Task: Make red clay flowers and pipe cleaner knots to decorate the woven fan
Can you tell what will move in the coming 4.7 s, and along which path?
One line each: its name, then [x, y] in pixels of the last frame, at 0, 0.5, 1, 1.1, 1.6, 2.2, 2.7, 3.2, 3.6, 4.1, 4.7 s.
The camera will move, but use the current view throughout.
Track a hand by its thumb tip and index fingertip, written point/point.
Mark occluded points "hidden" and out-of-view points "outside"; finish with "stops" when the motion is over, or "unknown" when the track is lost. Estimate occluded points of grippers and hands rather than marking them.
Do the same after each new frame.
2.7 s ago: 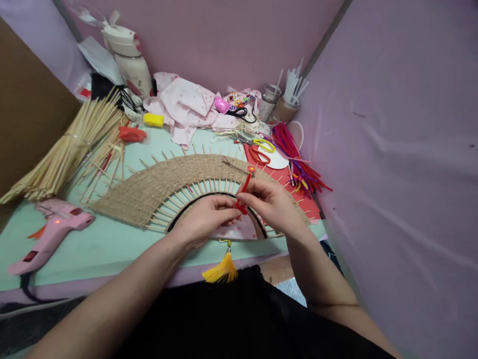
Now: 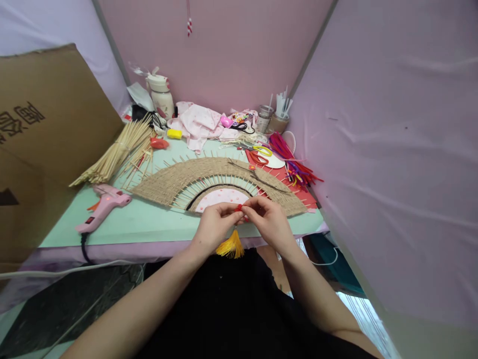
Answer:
red pipe cleaner flower knot: [240, 208] [242, 206] [235, 212] [235, 215] [234, 223] [228, 211] [230, 209] [230, 206] [234, 186] [232, 151] [231, 156]
left hand: [246, 213]/[247, 212] [236, 206]/[238, 198] [235, 216]/[240, 216] [236, 218]/[240, 221] [234, 228]/[237, 231] [226, 212]/[231, 210] [231, 214]/[231, 216] [230, 207]/[228, 208] [235, 187]/[233, 187] [236, 139]/[231, 147] [231, 150]/[229, 159]
right hand: [243, 207]/[243, 211] [244, 199]/[247, 203] [237, 207]/[241, 210] [236, 210]/[239, 213] [234, 219]/[237, 221] [233, 209]/[232, 215] [234, 211]/[236, 218] [232, 209]/[233, 213] [237, 190]/[238, 198] [242, 147]/[238, 152] [254, 131]/[255, 129]

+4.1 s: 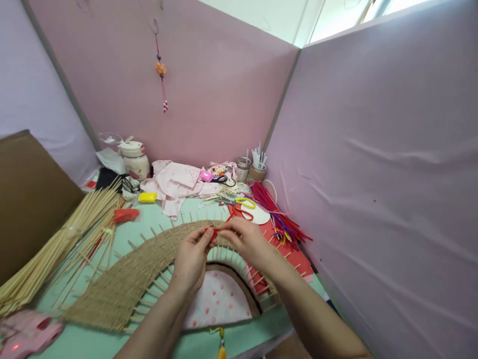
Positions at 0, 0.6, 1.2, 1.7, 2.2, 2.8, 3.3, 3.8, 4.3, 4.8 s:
red pipe cleaner flower knot: [214, 235] [213, 231] [212, 231] [219, 228] [219, 230] [218, 229] [217, 231] [217, 233] [214, 232] [237, 200]
left hand: [216, 228]/[213, 229] [213, 226]/[211, 232] [212, 224]/[210, 232] [219, 221]/[215, 231] [219, 222]/[216, 232] [220, 222]/[216, 232] [217, 223]/[214, 233] [216, 225]/[215, 234] [213, 224]/[213, 233] [242, 197]/[242, 200]
right hand: [224, 226]/[221, 231] [237, 183]/[238, 180] stops

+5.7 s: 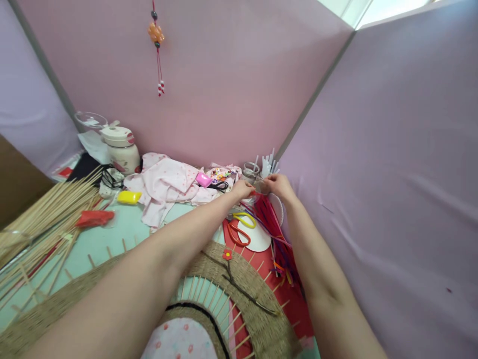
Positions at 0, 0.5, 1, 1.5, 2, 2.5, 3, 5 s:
red pipe cleaner flower knot: [252, 192] [228, 228] [195, 274] [192, 265] [217, 235] [221, 228] [225, 230] hidden
small bunch of white and yellow flower stamens: hidden [238, 211] [202, 256] [201, 250] [224, 226] [229, 220] [234, 220] hidden
left hand: [260, 186]/[257, 186] [241, 211]/[239, 208] [202, 258]/[206, 247] [200, 248]/[203, 246] [227, 223]/[224, 226] [232, 215]/[227, 219] [238, 216]/[235, 217] unknown
right hand: [263, 181]/[264, 183] [241, 209]/[242, 209] [201, 261]/[208, 259] [202, 257]/[207, 254] [228, 225]/[231, 226] [232, 219]/[235, 221] [238, 221]/[238, 223] [251, 185]/[252, 182]

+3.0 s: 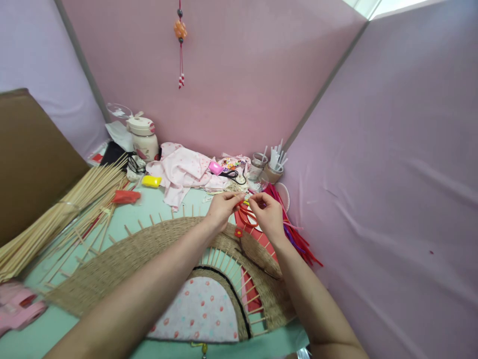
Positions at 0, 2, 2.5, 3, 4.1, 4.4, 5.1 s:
red pipe cleaner flower knot: [239, 206] hidden hidden [250, 176] [240, 189] [211, 261] [187, 283]
small bunch of white and yellow flower stamens: [246, 198] hidden hidden hidden [246, 184] [218, 251] [192, 257]
right hand: [250, 200]/[250, 202] [259, 173]/[260, 171] [257, 171]/[254, 167] [254, 170]/[251, 168] [263, 171]/[247, 182] [225, 256]/[222, 239] [196, 250]/[199, 246]

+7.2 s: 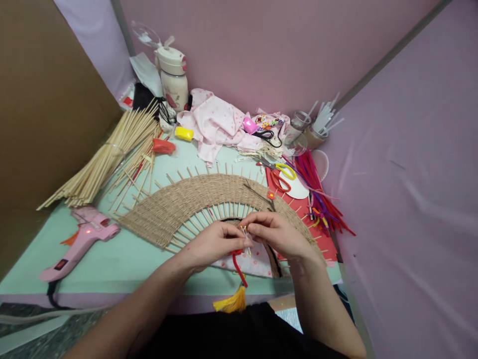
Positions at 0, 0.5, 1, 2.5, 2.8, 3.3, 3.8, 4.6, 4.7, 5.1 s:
red pipe cleaner flower knot: [235, 256] [235, 260] [233, 250] [238, 246] stops
small bunch of white and yellow flower stamens: [246, 236] [246, 238] [250, 234] [250, 229] [248, 225] stops
left hand: [254, 244]/[252, 250] [255, 250]/[249, 262] [252, 238]/[252, 242] [258, 235]/[251, 237] [257, 234]/[250, 235] [244, 227]/[248, 229] stops
right hand: [246, 228]/[240, 228] [245, 230]/[242, 234] [248, 226]/[250, 232] [251, 222]/[243, 224] [251, 219]/[249, 217] [250, 222]/[249, 228] stops

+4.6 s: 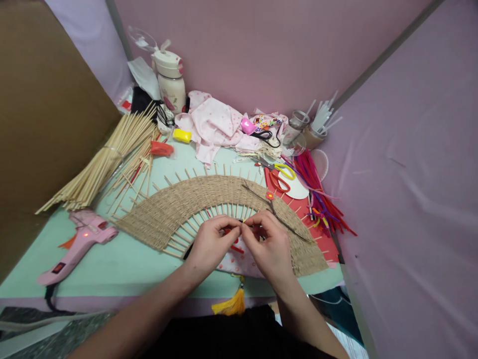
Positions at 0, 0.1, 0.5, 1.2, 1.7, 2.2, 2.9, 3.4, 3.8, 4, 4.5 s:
red pipe cleaner flower knot: [235, 246] [235, 247] [235, 246] [235, 249] [232, 239] [230, 236] [232, 224] [237, 212] [239, 214] stops
small bunch of white and yellow flower stamens: [242, 225] [241, 226] [243, 225] [244, 226] [244, 225] [242, 223] [257, 218] [258, 227] [250, 224] [247, 225] [244, 224]
left hand: [239, 229]/[245, 232] [239, 229]/[245, 232] [241, 229]/[245, 232] [246, 233]/[248, 238] [246, 220]/[244, 225] [243, 219]/[242, 222] [232, 212]/[238, 216] [238, 217]/[238, 204] [237, 214]/[242, 205] [241, 215]/[247, 209] [240, 215]/[248, 212]
right hand: [246, 225]/[246, 230] [245, 225]/[245, 230] [247, 223]/[244, 228] [246, 223]/[245, 226] [250, 225]/[248, 227] [249, 223]/[246, 226] [264, 214]/[261, 217] [268, 217]/[265, 219] [258, 216]/[258, 223] [254, 217]/[253, 222] [253, 215]/[250, 220]

